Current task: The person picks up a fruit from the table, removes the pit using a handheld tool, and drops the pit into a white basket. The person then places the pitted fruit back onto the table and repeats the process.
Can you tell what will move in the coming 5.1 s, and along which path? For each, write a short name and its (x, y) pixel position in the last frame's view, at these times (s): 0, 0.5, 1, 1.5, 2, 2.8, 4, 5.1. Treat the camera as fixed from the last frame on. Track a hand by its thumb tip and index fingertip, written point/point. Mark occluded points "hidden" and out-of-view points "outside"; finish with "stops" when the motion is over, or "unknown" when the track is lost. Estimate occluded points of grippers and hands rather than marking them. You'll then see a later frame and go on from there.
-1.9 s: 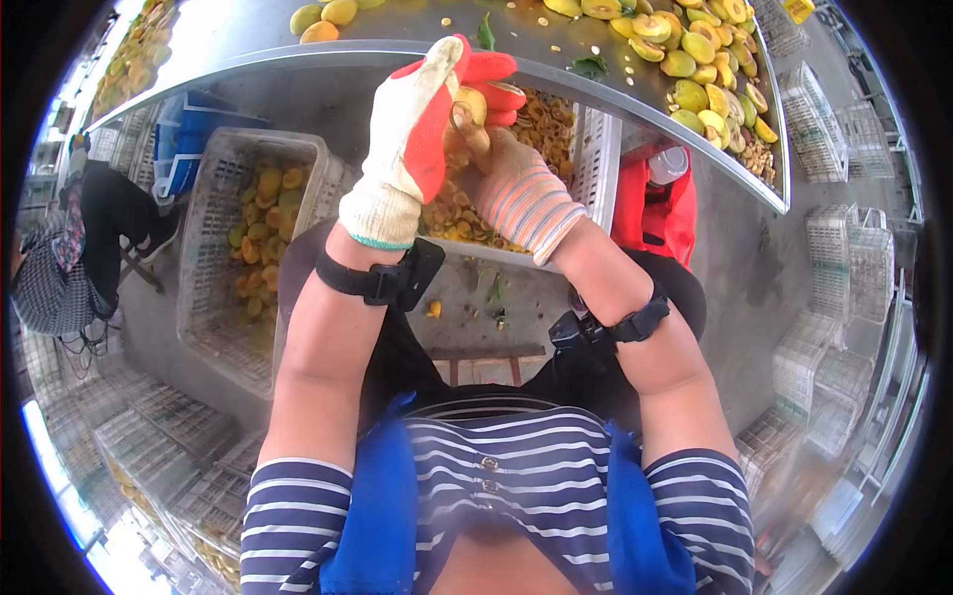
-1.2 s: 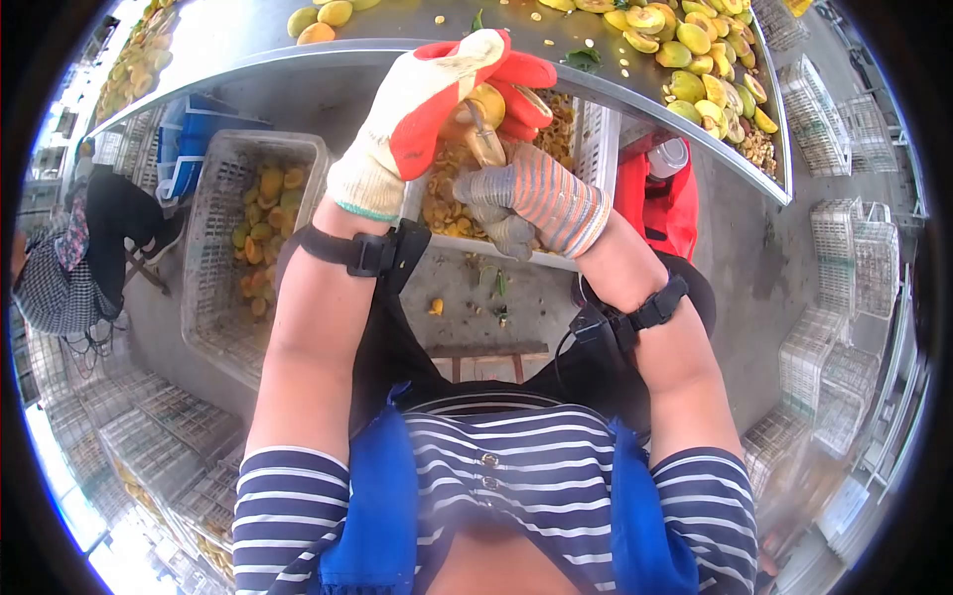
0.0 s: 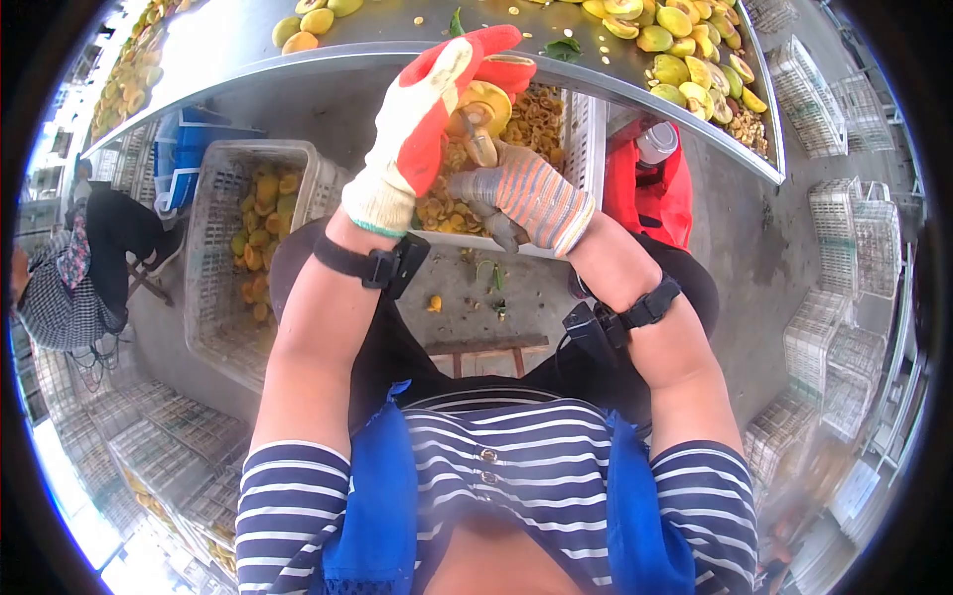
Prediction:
wooden-handled pitting tool: (479, 143) (482, 164) (547, 150) (471, 197) (424, 285) (409, 288) (395, 321) outside
yellow-green fruit half: (485, 109) (495, 134) (317, 122) hidden hidden hidden hidden hidden
left hand: (474, 38)/(521, 60) (500, 61)/(543, 111) (291, 61)/(322, 53) (235, 161)/(237, 148) (212, 189)/(213, 180) (175, 239)/(173, 234) (239, 106)/(261, 93) outside
right hand: (450, 189)/(437, 176) (459, 211)/(459, 216) (532, 181)/(537, 164) (486, 214)/(481, 199) (438, 290)/(426, 286) (405, 282)/(405, 280) (419, 321)/(418, 316) (552, 1)/outside

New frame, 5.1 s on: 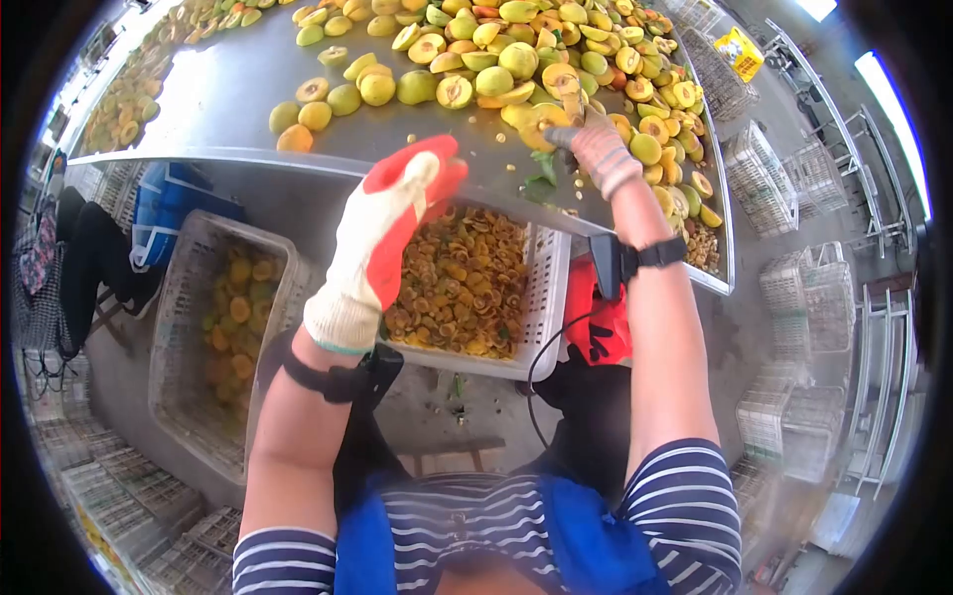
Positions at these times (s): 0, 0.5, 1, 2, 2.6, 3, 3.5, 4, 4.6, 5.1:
wooden-handled pitting tool: (575, 107) (507, 226) (475, 222) (508, 239) (510, 242) (472, 259) (454, 266) (455, 275) (464, 289) (461, 301)
yellow-green fruit half: (558, 82) (477, 240) (465, 249) (468, 263) (430, 232) (453, 244) (445, 255) (457, 261) (471, 275) (469, 285)
left hand: (433, 157)/(448, 148) (483, 220)/(511, 189) (468, 215)/(489, 189) (507, 241)/(528, 229) (406, 177)/(443, 167) (432, 188)/(473, 184) (437, 203)/(475, 208) (458, 216)/(488, 222) (495, 241)/(501, 245) (498, 232)/(509, 246)
right hand: (541, 140)/(550, 120) (476, 252)/(500, 216) (469, 248)/(467, 216) (476, 259)/(479, 240) (477, 267)/(503, 237) (467, 285)/(483, 265) (454, 292)/(474, 276) (445, 298)/(465, 287) (457, 298)/(478, 289) (440, 328)/(446, 329)

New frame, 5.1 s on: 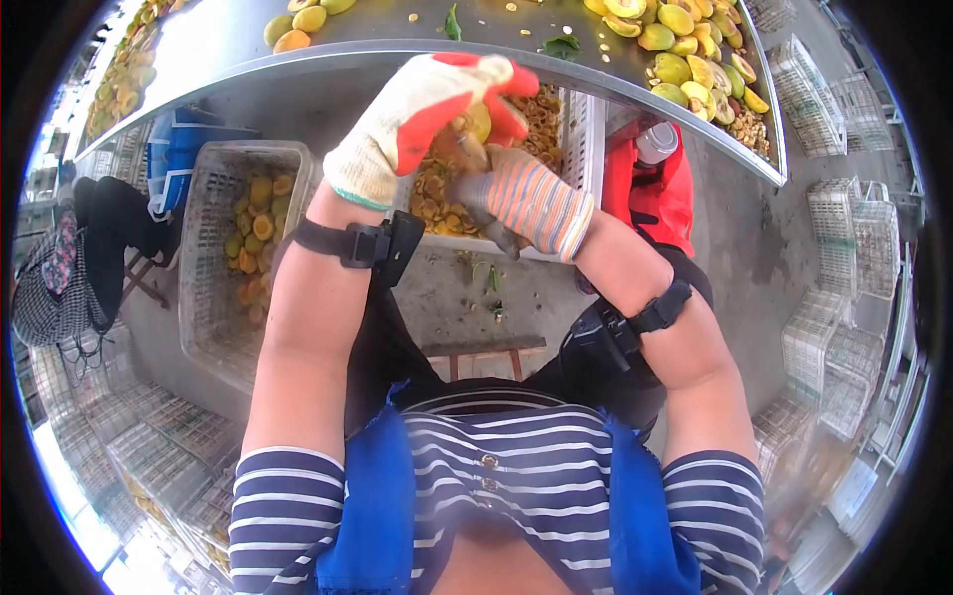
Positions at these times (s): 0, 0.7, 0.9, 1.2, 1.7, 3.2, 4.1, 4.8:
wooden-handled pitting tool: (469, 150) (460, 146) (460, 147) (457, 145) (531, 185) (488, 84) (443, 132) (489, 168)
yellow-green fruit half: (472, 123) (476, 109) (478, 115) (450, 94) hidden hidden hidden hidden
yellow-orange fruit half: hidden hidden hidden hidden hidden (427, 76) (434, 90) (386, 90)
left hand: (496, 55)/(518, 83) (486, 44)/(534, 72) (499, 52)/(540, 86) (417, 30)/(491, 37) (222, 112)/(219, 112) (385, 30)/(451, 12) (397, 10)/(469, 10) (345, 24)/(410, 30)
right hand: (444, 179)/(455, 186) (431, 197)/(442, 207) (444, 193)/(454, 213) (449, 186)/(462, 193) (530, 209)/(530, 186) (460, 99)/(490, 85) (417, 182)/(413, 173) (495, 214)/(496, 199)

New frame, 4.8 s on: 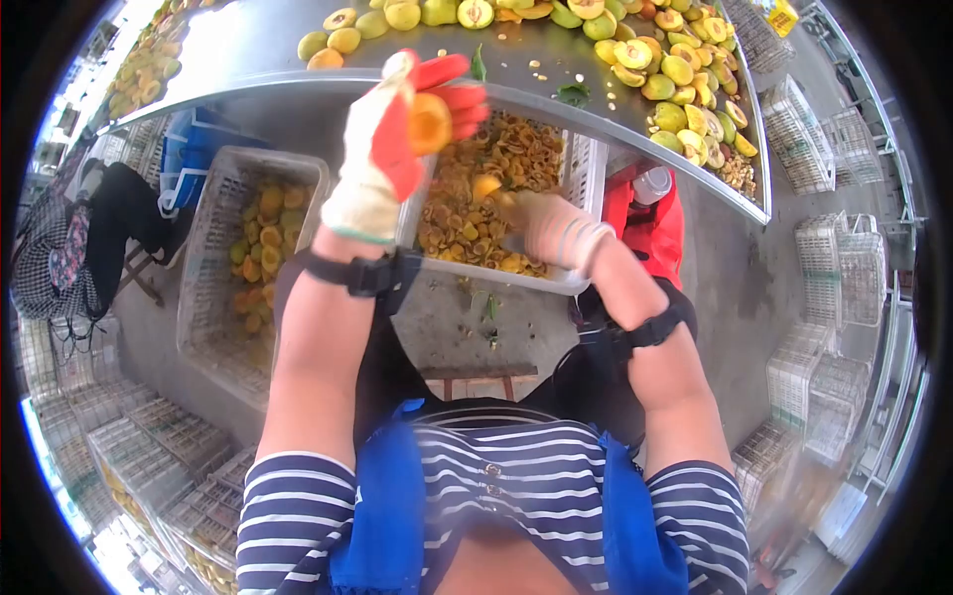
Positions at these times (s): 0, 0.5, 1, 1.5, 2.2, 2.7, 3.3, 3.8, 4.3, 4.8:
wooden-handled pitting tool: (506, 202) (642, 34) (490, 76) (501, 143) (482, 162) (493, 170) (494, 189) (524, 148) (488, 151) (616, 75)
yellow-green fruit half: hidden hidden (468, 115) (479, 121) (484, 124) (521, 141) (489, 145) (468, 146) (483, 156) hidden
yellow-orange fruit half: hidden hidden (609, 71) (609, 71) (609, 71) (609, 71) (609, 71) (609, 71) (609, 71) (580, 58)
left hand: (400, 57)/(453, 71) (369, 67)/(386, 57) (414, 65)/(451, 53) (453, 66)/(494, 61) (486, 66)/(524, 71) (546, 91)/(567, 106) (478, 80)/(546, 90) (452, 87)/(491, 85) (478, 107)/(507, 98) (257, 103)/(255, 92)
right hand: (509, 243)/(510, 231) (623, 47)/(638, 40) (486, 114)/(481, 59) (495, 172)/(515, 148) (457, 193)/(451, 159) (477, 210)/(473, 183) (479, 227)/(476, 220) (487, 181)/(497, 147) (485, 158)/(480, 140) (592, 103)/(620, 90)

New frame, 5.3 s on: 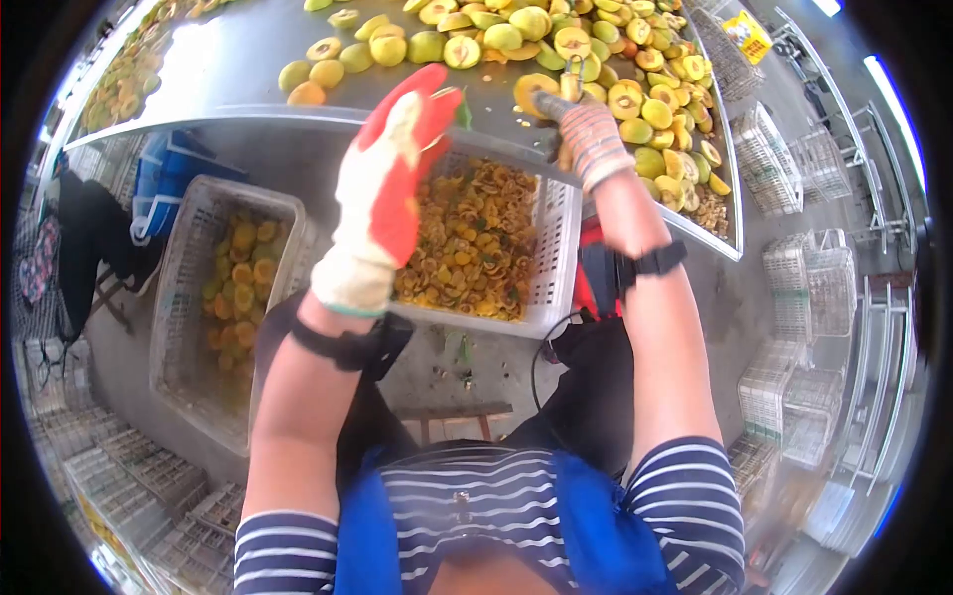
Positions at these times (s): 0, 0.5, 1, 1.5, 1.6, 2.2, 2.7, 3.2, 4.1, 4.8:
wooden-handled pitting tool: (572, 85) (493, 211) (472, 234) (470, 239) (473, 239) (500, 228) (513, 234) (547, 206) (626, 146) (505, 155)
yellow-orange fruit half: (535, 94) (481, 195) (480, 214) (489, 213) (492, 212) (463, 183) (295, 203) hidden hidden hidden
yellow-orange fruit half: hidden hidden hidden hidden hidden hidden hidden hidden (576, 142) (470, 178)
left hand: (413, 100)/(436, 82) (478, 126)/(525, 145) (510, 159)/(519, 189) (517, 156)/(538, 192) (513, 154)/(538, 188) (447, 121)/(496, 130) (259, 154)/(306, 138) (332, 107)/(339, 93) (521, 131)/(543, 123) (503, 168)/(515, 111)
right hand: (527, 115)/(543, 114) (479, 234)/(510, 208) (464, 266)/(477, 243) (438, 268)/(438, 238) (441, 269)/(440, 239) (482, 275)/(482, 258) (513, 263)/(527, 240) (634, 159)/(646, 146) (590, 151)/(588, 123) (475, 191)/(490, 157)

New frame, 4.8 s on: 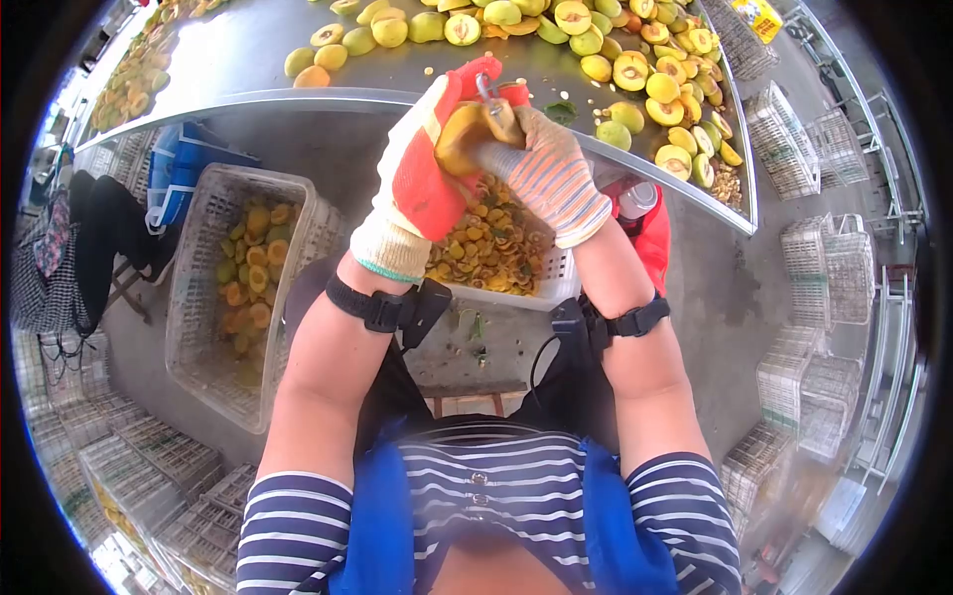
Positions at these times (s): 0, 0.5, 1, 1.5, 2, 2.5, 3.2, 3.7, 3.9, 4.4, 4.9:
wooden-handled pitting tool: (499, 118) (486, 135) (475, 172) (469, 191) (490, 183) (474, 186) (463, 190) (459, 195) (457, 203) (497, 203) (636, 126)
yellow-orange fruit half: (463, 140) (465, 158) (463, 159) (458, 185) (497, 160) (470, 159) (475, 163) (478, 174) (477, 179) (432, 150) hidden
left hand: (494, 127)/(502, 71) (448, 98)/(487, 91) (454, 106)/(500, 111) (471, 131)/(502, 148) (491, 113)/(511, 113) (457, 93)/(503, 101) (470, 105)/(503, 116) (493, 117)/(522, 141) (502, 125)/(531, 154) (404, 89)/(457, 89) (290, 119)/(287, 100)
right hand: (469, 153)/(485, 120) (460, 172)/(467, 149) (500, 192)/(506, 177) (500, 205)/(503, 200) (485, 205)/(483, 196) (449, 229)/(455, 232) (439, 242)/(451, 244) (452, 250)/(441, 256) (450, 256)/(436, 255) (481, 242)/(493, 225) (622, 152)/(632, 131)

